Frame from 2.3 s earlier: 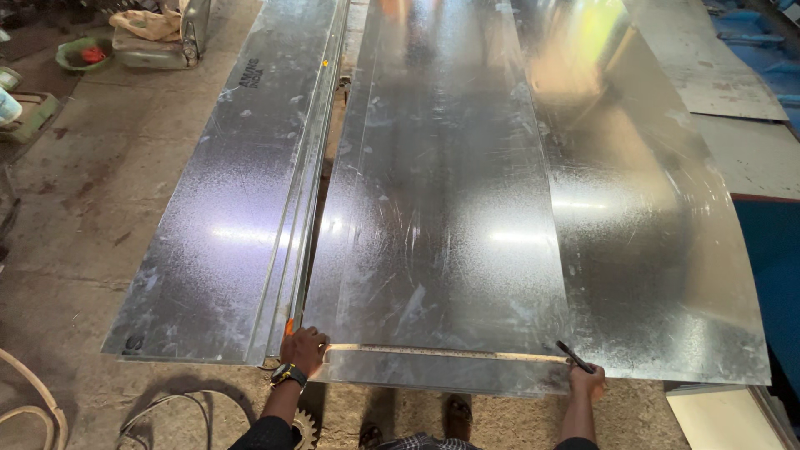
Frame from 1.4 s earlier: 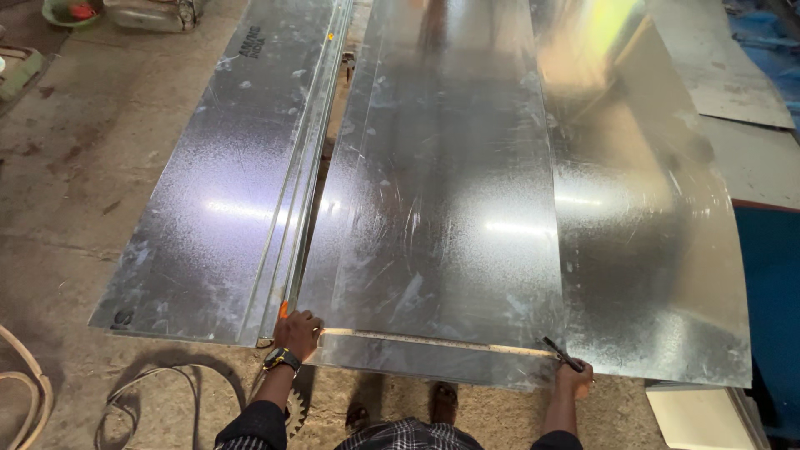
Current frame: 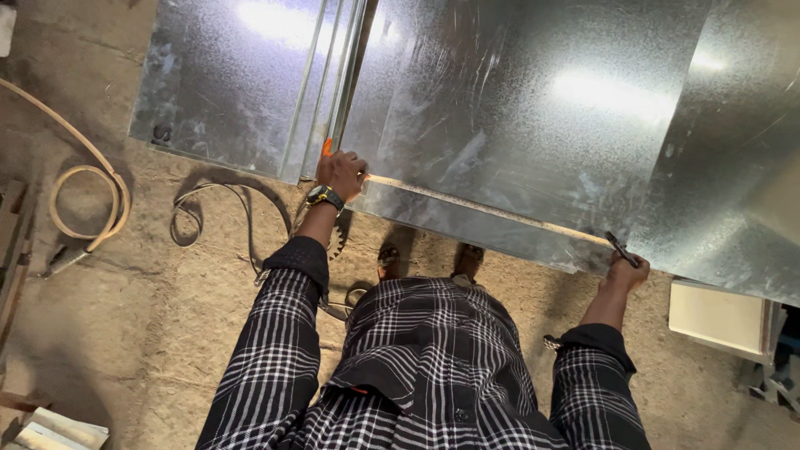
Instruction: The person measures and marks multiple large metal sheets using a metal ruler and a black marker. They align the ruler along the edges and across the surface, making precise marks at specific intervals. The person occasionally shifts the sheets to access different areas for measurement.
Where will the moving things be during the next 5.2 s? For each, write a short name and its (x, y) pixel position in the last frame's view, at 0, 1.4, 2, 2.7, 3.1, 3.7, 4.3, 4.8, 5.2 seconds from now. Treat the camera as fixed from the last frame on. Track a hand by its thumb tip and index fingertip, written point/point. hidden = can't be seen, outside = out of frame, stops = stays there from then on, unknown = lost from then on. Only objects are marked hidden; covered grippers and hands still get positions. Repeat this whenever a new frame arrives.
blue tape measure with orange strap: (469, 204) (472, 211) (494, 220) (463, 195) (460, 193) (495, 224) (481, 212) (506, 197) (505, 196)
black marker: (622, 250) (629, 254) (673, 266) hidden hidden (676, 273) (633, 246) (624, 218) (592, 218)
left hand: (366, 176)/(364, 171) (366, 179)/(366, 177) (386, 189)/(385, 184) (384, 188)/(388, 186) (384, 188)/(387, 186) (387, 189)/(385, 188) (382, 195)/(374, 188) (442, 194)/(433, 186) (463, 187)/(459, 186)
right hand: (628, 237)/(640, 238) (627, 240)/(637, 249) (716, 286)/(692, 274) unknown

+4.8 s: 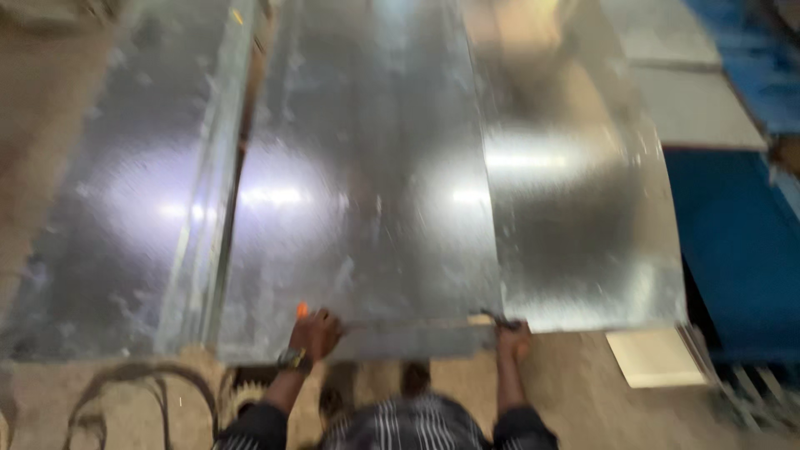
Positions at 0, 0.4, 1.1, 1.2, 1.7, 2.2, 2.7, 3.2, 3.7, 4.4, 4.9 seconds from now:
blue tape measure with orange strap: (400, 323) (403, 319) (405, 316) (405, 319) (419, 321) (429, 321) (433, 315) stops
black marker: (501, 320) (486, 320) (491, 322) (492, 326) (504, 364) (470, 344) (472, 348) stops
left hand: (344, 332)/(334, 326) (360, 322)/(357, 322) (364, 323)/(357, 320) (364, 324)/(358, 320) (371, 326)/(371, 323) (384, 321)/(377, 318) (386, 320)/(381, 316) stops
right hand: (501, 304)/(513, 307) (483, 316)/(490, 313) (487, 312)/(495, 314) (501, 312)/(502, 317) (477, 348)/(477, 347) (437, 340)/(442, 334) (443, 333)/(447, 326) stops

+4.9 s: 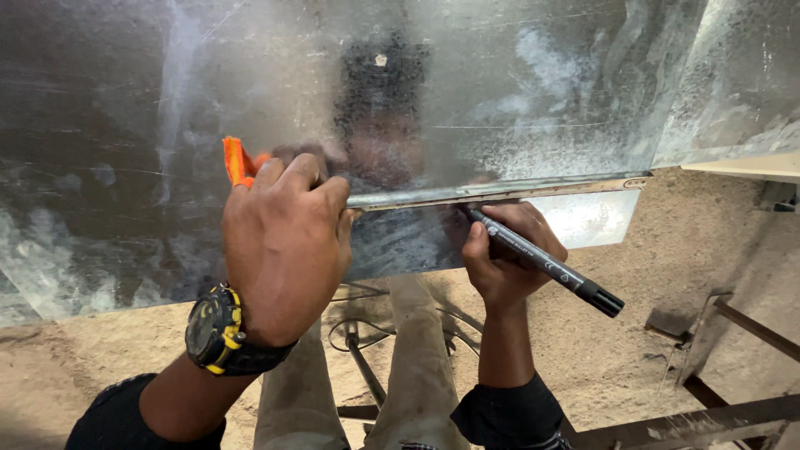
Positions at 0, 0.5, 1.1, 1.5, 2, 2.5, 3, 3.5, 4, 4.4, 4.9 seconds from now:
blue tape measure with orange strap: (456, 196) (458, 195) (465, 191) (467, 191) (467, 191) (468, 191) (466, 191) (437, 205) (412, 226) (417, 234) (413, 232)
black marker: (545, 261) (535, 284) (548, 266) (552, 266) (551, 266) (561, 270) (555, 282) (595, 281) (663, 287) (504, 327) (454, 315)
left hand: (347, 213)/(336, 207) (347, 213)/(336, 205) (354, 207)/(339, 202) (351, 207)/(339, 203) (351, 208)/(339, 205) (353, 209)/(337, 205) (352, 212)/(338, 205) (301, 225)/(272, 213) (223, 255)/(182, 255) (240, 259)/(218, 252) (235, 252)/(219, 252)
right hand: (481, 224)/(488, 208) (494, 233)/(507, 217) (489, 224)/(496, 204) (492, 225)/(496, 206) (493, 226)/(499, 204) (498, 233)/(503, 215) (512, 229)/(529, 213) (549, 230)/(561, 216) (618, 241)/(636, 233) (452, 280)/(461, 261) (399, 267)/(406, 246)

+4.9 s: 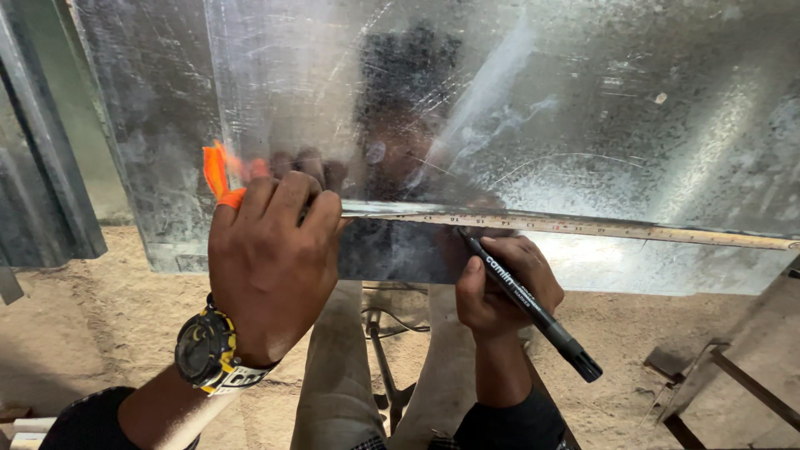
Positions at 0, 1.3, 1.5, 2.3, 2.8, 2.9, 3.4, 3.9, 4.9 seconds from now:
blue tape measure with orange strap: (512, 222) (517, 216) (516, 217) (516, 218) (517, 217) (517, 218) (514, 217) (396, 241) (210, 422)
black marker: (531, 306) (540, 306) (542, 307) (549, 311) (550, 312) (553, 312) (553, 305) (564, 321) outside
left hand: (338, 216)/(326, 214) (344, 217)/(329, 210) (340, 216)/(326, 209) (344, 217)/(329, 211) (344, 217)/(333, 210) (345, 217)/(332, 212) (346, 223)/(326, 210) (230, 242)/(206, 235) (241, 406)/(271, 397)
right hand: (480, 255)/(491, 236) (489, 252)/(500, 234) (490, 253)/(501, 233) (489, 258)/(499, 241) (490, 262)/(499, 244) (493, 262)/(502, 243) (519, 249)/(535, 237) (530, 261)/(550, 255) outside

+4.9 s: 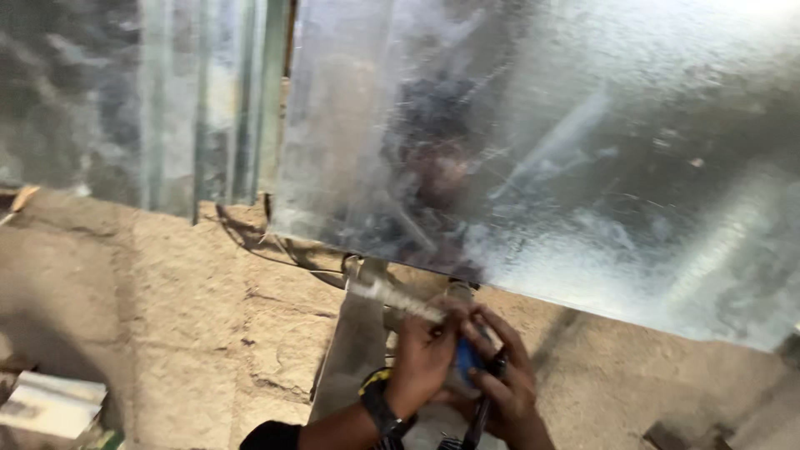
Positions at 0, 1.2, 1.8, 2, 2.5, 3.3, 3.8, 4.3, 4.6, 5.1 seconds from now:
blue tape measure with orange strap: (440, 320) (430, 257) (453, 252) (453, 252) (448, 250) (451, 246) (461, 243) (465, 242) (461, 241) (456, 240)
black marker: (485, 400) (518, 334) (573, 321) (574, 320) (571, 318) (571, 320) (587, 313) (587, 310) (585, 306) (561, 294)
left hand: (464, 312)/(473, 313) (420, 244)/(423, 265) (420, 236)/(421, 263) (420, 237)/(422, 265) (423, 235)/(422, 265) (398, 233)/(332, 223) (378, 228)/(354, 223) (386, 220)/(359, 221) stops
right hand: (447, 388)/(483, 360) (501, 304)/(510, 305) (562, 297)/(560, 293) (564, 294)/(560, 290) (567, 300)/(559, 285) (568, 297)/(556, 286) (581, 287)/(571, 277) (577, 284)/(569, 278) (577, 279)/(567, 272) (562, 284)/(550, 263)

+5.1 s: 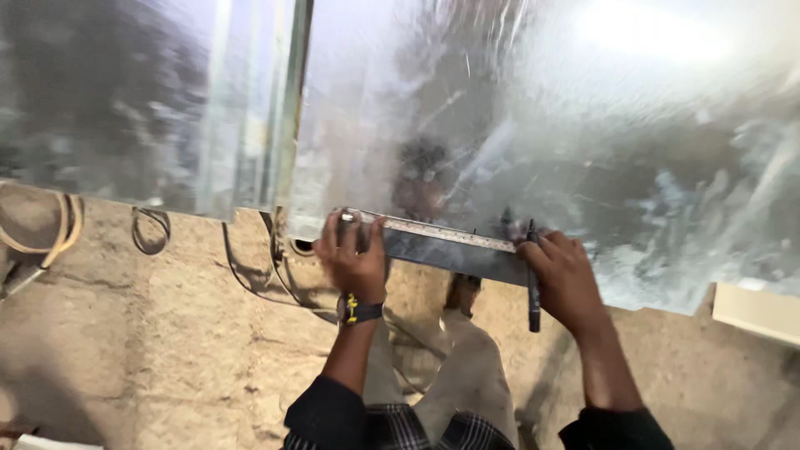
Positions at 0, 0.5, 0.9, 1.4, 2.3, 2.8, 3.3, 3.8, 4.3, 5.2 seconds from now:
blue tape measure with orange strap: (440, 233) (423, 240) (429, 252) (432, 262) (465, 282) (388, 298) (345, 295) (364, 310) (359, 308) (667, 311)
black marker: (532, 276) (504, 267) (504, 278) (501, 284) (476, 312) (599, 315) (707, 326) (770, 336) (786, 342) outside
large galvanized metal sheet: (562, 138) (562, 138) (562, 138) (562, 138) (562, 138) (562, 138) outside outside outside outside
left hand: (380, 220)/(359, 217) (359, 242)/(352, 229) (361, 251)/(357, 237) (364, 258)/(361, 245) (411, 257)/(410, 246) (384, 273)/(385, 251) (339, 250)/(344, 267) (332, 267)/(349, 267) (335, 265)/(347, 265) (652, 265)/(638, 269)
right hand: (534, 268)/(521, 249) (510, 260)/(500, 251) (506, 264)/(498, 255) (507, 275)/(495, 266) (464, 293)/(471, 285) (620, 294)/(630, 280) (701, 302)/(724, 299) (740, 318)/(729, 323) (761, 326)/(750, 326) outside

